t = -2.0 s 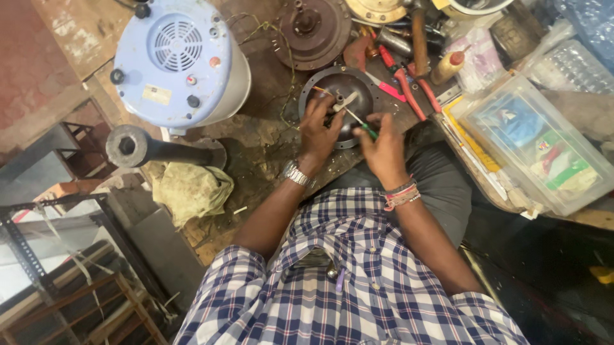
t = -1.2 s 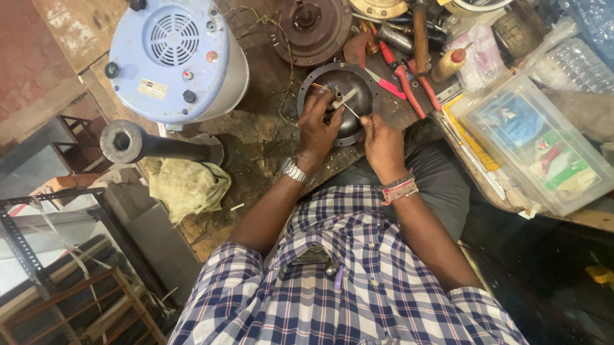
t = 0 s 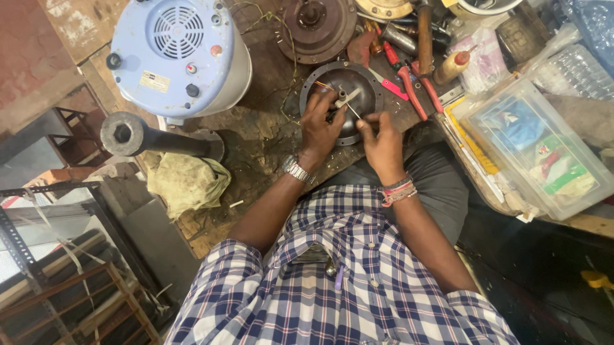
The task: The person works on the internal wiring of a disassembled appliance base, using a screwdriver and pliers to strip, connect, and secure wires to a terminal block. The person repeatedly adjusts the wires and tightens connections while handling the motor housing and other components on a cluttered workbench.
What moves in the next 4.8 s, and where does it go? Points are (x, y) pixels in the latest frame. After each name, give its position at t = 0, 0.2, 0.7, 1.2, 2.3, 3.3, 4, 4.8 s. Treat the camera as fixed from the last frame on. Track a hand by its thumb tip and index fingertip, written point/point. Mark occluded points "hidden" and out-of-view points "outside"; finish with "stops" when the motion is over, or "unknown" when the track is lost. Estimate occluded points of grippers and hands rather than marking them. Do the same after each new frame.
right hand: (361, 120)/(367, 120) (358, 122)/(369, 114) (362, 118)/(367, 122) (359, 121)/(367, 116) (358, 120)/(366, 115) (358, 117)/(358, 116) (354, 120)/(363, 112) (350, 116)/(349, 112)

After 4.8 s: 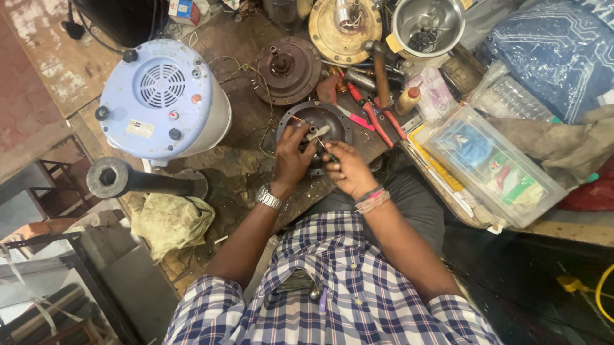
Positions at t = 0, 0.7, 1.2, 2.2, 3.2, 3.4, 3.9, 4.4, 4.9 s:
green-handled screwdriver: (328, 153) (328, 151) (328, 152) (345, 164) (327, 151) (321, 147) (320, 145) (358, 151) (383, 190)
left hand: (313, 142)/(308, 124) (313, 140)/(307, 124) (312, 139)/(307, 123) (310, 142)/(310, 122) (309, 141)/(308, 122) (309, 141)/(308, 122) (309, 140)/(310, 122) (305, 131)/(290, 107) (211, 27)/(183, 36)
right hand: (323, 146)/(322, 142) (325, 146)/(332, 142) (325, 146)/(323, 142) (340, 167)/(340, 154) (325, 156)/(325, 142) (323, 156)/(322, 145) (323, 153)/(324, 144) (357, 142)/(352, 137) (383, 192)/(381, 187)

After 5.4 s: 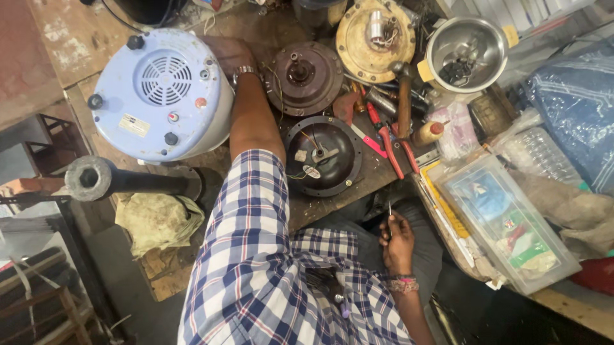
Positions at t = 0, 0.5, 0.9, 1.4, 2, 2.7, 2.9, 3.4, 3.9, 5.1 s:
green-handled screwdriver: (390, 213) (377, 208) (362, 202) (328, 221) hidden hidden hidden hidden hidden hidden
white capacitor with wires: hidden (271, 35) (281, 79) (295, 140) (315, 228) (347, 205) (349, 156) (333, 159) (320, 169) (311, 160)
left hand: (234, 31)/(205, 37) (274, 33)/(243, 17) (351, 216)/(352, 203) (318, 192)/(318, 191) (313, 184)/(319, 184) (245, 140)/(255, 132) (304, 170)/(293, 157) (313, 165)/(312, 156) (315, 151)/(322, 141) (309, 162)/(302, 144)
right hand: (391, 217)/(390, 212) (387, 212)/(388, 208) (354, 204)/(353, 197) (334, 227)/(334, 220) (343, 229)/(348, 210) (345, 210)/(353, 196) (349, 154)/(355, 139) (333, 149)/(340, 138) (325, 168)/(334, 162) (341, 173)/(343, 166)

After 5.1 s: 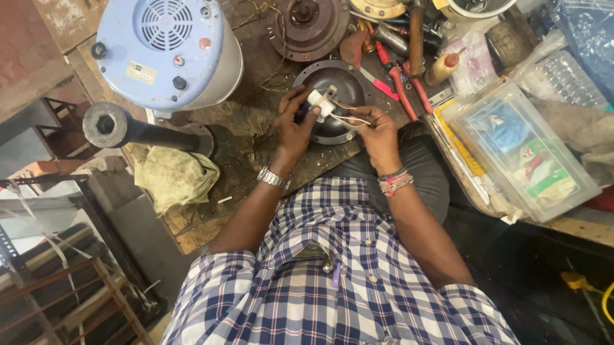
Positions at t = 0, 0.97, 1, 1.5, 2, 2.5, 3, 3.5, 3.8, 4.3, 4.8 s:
pink-handled knife: (380, 84) (380, 84) (380, 84) (380, 84) (380, 84) (380, 84) (380, 84) (380, 84) (380, 84) (367, 96) (354, 109)
left hand: (317, 110)/(308, 92) (336, 143)/(349, 135) (336, 143)/(349, 135) (341, 121)/(338, 114) (342, 109)/(343, 107) (346, 108)/(342, 107) (344, 128)/(347, 120) (345, 123)/(345, 119) (347, 124)/(349, 116) (342, 108)/(346, 106) (343, 107)/(347, 106)
right hand: (351, 120)/(352, 112) (360, 122)/(363, 110) (359, 122)/(362, 110) (357, 119)/(360, 104) (359, 113)/(359, 104) (359, 109)/(360, 96) (389, 110)/(398, 95) (396, 110)/(399, 94) (387, 107)/(386, 93) (383, 87)/(383, 76) (354, 117)/(354, 100)

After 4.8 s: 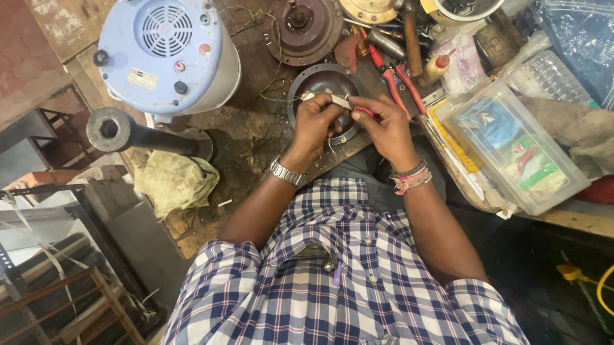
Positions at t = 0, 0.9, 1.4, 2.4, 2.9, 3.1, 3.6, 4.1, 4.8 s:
pink-handled knife: (353, 106) (349, 106) (352, 101) (355, 104) (373, 100) (362, 101) (378, 93) (384, 80) (367, 83)
left hand: (342, 105)/(345, 103) (343, 106)/(345, 103) (344, 105)/(344, 104) (348, 109)/(347, 105) (350, 106)/(348, 107) (352, 117)/(352, 111) (349, 120)/(352, 116) (344, 116)/(347, 109) (341, 114)/(340, 107)
right hand: (353, 114)/(353, 97) (350, 115)/(352, 102) (352, 109)/(358, 96) (361, 105)/(364, 95) (352, 106)/(351, 99) (356, 109)/(358, 105) (371, 98)/(372, 95) (372, 94)/(385, 72) (353, 114)/(352, 104)

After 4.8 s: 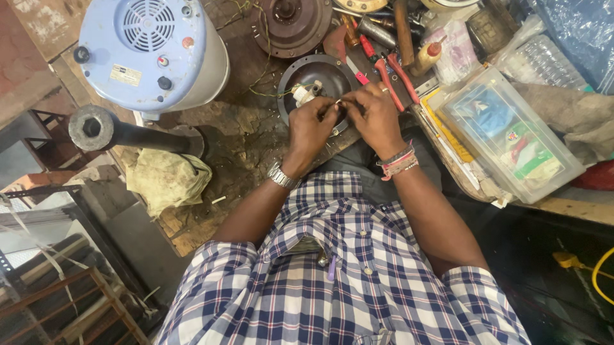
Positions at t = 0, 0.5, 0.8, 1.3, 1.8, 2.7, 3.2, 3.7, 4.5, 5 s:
right hand: (347, 106)/(345, 96) (346, 101)/(345, 94) (345, 99)/(346, 96) (350, 103)/(355, 87) (346, 103)/(348, 99) (355, 97)/(361, 93) (351, 97)/(356, 98) (340, 101)/(341, 102) (346, 107)/(355, 104) (354, 100)/(350, 91)

